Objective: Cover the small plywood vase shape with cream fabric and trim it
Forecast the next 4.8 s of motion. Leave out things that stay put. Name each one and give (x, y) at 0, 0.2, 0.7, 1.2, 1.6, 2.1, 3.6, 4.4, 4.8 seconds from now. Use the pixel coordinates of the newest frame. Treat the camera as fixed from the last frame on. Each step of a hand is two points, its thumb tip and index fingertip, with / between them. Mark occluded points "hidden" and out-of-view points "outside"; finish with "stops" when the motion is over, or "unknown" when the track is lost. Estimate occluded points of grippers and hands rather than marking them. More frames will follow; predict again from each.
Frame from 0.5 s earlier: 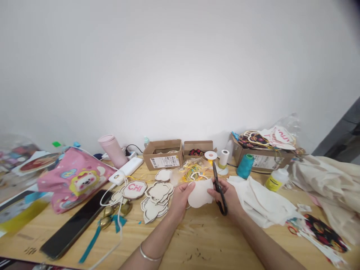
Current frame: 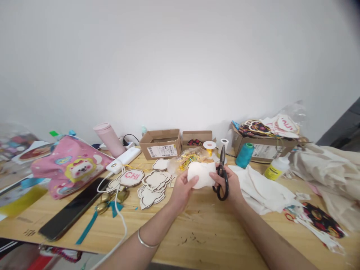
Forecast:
black scissors: (222, 175) (221, 174) (226, 175) (219, 183) (216, 184) (217, 185) (217, 180) stops
small plywood vase shape with cream fabric: (201, 175) (198, 174) (193, 176) (197, 181) (197, 181) (198, 183) (195, 180) (197, 186) (188, 171)
left hand: (196, 173)/(198, 166) (198, 175)/(195, 168) (195, 176)/(193, 169) (199, 179)/(198, 173) (200, 180)/(199, 174) (201, 182)/(201, 176) (197, 178)/(194, 170) (194, 173)/(199, 176) (188, 171)/(187, 162)
right hand: (210, 172)/(214, 166) (213, 168)/(214, 164) (216, 170)/(213, 162) (208, 182)/(208, 171) (206, 183)/(206, 173) (208, 184)/(209, 175) (204, 179)/(206, 172) (207, 176)/(208, 169) (211, 174)/(207, 170)

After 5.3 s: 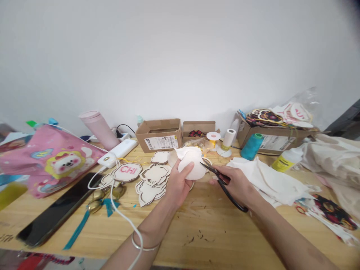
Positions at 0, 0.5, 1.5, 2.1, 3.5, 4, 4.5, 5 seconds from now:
small plywood vase shape with cream fabric: (191, 163) (191, 163) (192, 164) (191, 164) (194, 167) (193, 174) (193, 171) (195, 176)
left hand: (194, 162)/(191, 154) (194, 162)/(189, 153) (194, 164)/(190, 156) (195, 163)/(189, 155) (198, 166)/(192, 156) (196, 166)/(196, 164) (194, 164)/(193, 158) (199, 167)/(197, 162)
right hand: (212, 179)/(208, 169) (212, 179)/(213, 172) (216, 177)/(223, 179) (217, 181)/(225, 181) (219, 175)/(225, 177) (218, 186)/(218, 183) (216, 182)/(216, 182) (214, 176)/(216, 176)

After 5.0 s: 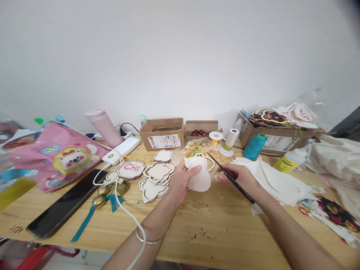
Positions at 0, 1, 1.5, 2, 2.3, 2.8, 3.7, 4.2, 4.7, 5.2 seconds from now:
black scissors: (231, 178) (230, 182) (232, 189) (232, 188) (233, 188) (232, 188) (231, 188) (229, 186) stops
small plywood vase shape with cream fabric: (197, 174) (186, 153) (190, 156) stops
left hand: (201, 166)/(199, 161) (182, 153)/(181, 147) (187, 155)/(185, 151) (189, 156)/(187, 152) (189, 156)/(188, 151) (189, 156)/(187, 151) (189, 156)/(188, 151) stops
right hand: (217, 175)/(219, 175) (217, 182)/(211, 178) (215, 186)/(221, 196) (215, 186)/(225, 195) (215, 187)/(227, 195) (214, 186)/(229, 195) (214, 188)/(232, 192) (216, 190)/(219, 192) (217, 194)/(214, 188) (217, 188)/(218, 191)

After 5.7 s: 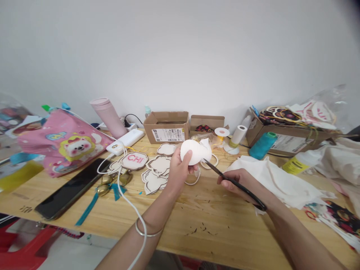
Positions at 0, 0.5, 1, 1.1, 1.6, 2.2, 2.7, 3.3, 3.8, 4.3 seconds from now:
black scissors: (235, 184) (235, 185) (236, 186) (235, 186) (235, 187) (229, 187) (237, 166) (236, 169) (234, 160) (239, 178)
small plywood vase shape with cream fabric: (196, 151) (196, 151) (197, 152) (197, 152) (197, 152) (195, 152) (199, 150) (214, 170) (197, 155) (202, 159)
left hand: (194, 150)/(193, 148) (194, 150)/(193, 148) (195, 150)/(194, 148) (195, 150)/(194, 148) (196, 151)/(194, 148) (192, 151)/(192, 149) (198, 155)/(200, 148) (219, 171)/(217, 162) (203, 154)/(199, 146) (205, 155)/(204, 150)
right hand: (219, 184)/(222, 190) (218, 180)/(224, 192) (218, 181)/(225, 193) (218, 182)/(226, 193) (217, 185)/(236, 189) (217, 188)/(221, 190) (224, 165)/(228, 158) (227, 166)/(226, 158) (229, 159)/(219, 153) (227, 173)/(233, 178)

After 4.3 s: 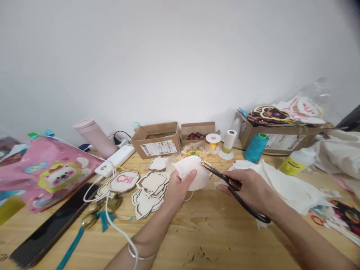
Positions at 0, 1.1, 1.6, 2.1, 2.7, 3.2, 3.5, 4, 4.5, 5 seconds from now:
black scissors: (234, 191) (232, 192) (231, 192) (231, 191) (236, 190) (237, 182) (231, 176) (231, 178) (238, 173) (236, 182)
small plywood vase shape with cream fabric: (193, 173) (195, 174) (195, 175) (194, 175) (196, 176) (197, 176) (207, 184) (209, 186) (204, 184) (198, 181)
left hand: (196, 169)/(195, 162) (198, 171)/(197, 163) (197, 172)/(197, 163) (197, 172)/(197, 164) (199, 173)/(199, 168) (199, 174)/(200, 166) (211, 183)/(211, 176) (213, 184)/(214, 179) (206, 181)/(207, 174) (200, 176)/(199, 171)
right hand: (221, 185)/(229, 191) (219, 185)/(230, 191) (222, 183)/(228, 188) (219, 184)/(230, 193) (226, 195)/(227, 188) (221, 182)/(225, 181) (217, 182)/(219, 169) (218, 181)/(220, 171) (222, 173)/(225, 167) (228, 179)/(217, 175)

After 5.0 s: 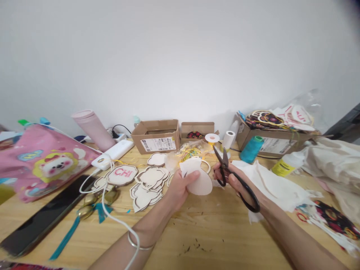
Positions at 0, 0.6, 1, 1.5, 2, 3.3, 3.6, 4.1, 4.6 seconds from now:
black scissors: (233, 178) (227, 189) (227, 189) (227, 188) (228, 188) (229, 188) (237, 178) (228, 187) (228, 188)
right hand: (226, 175)/(216, 172) (221, 184)/(222, 191) (222, 184)/(225, 192) (228, 185)/(225, 190) (224, 186)/(223, 187) (227, 184)/(225, 188) (223, 174)/(226, 179) (219, 185)/(218, 182) (220, 182)/(228, 189)

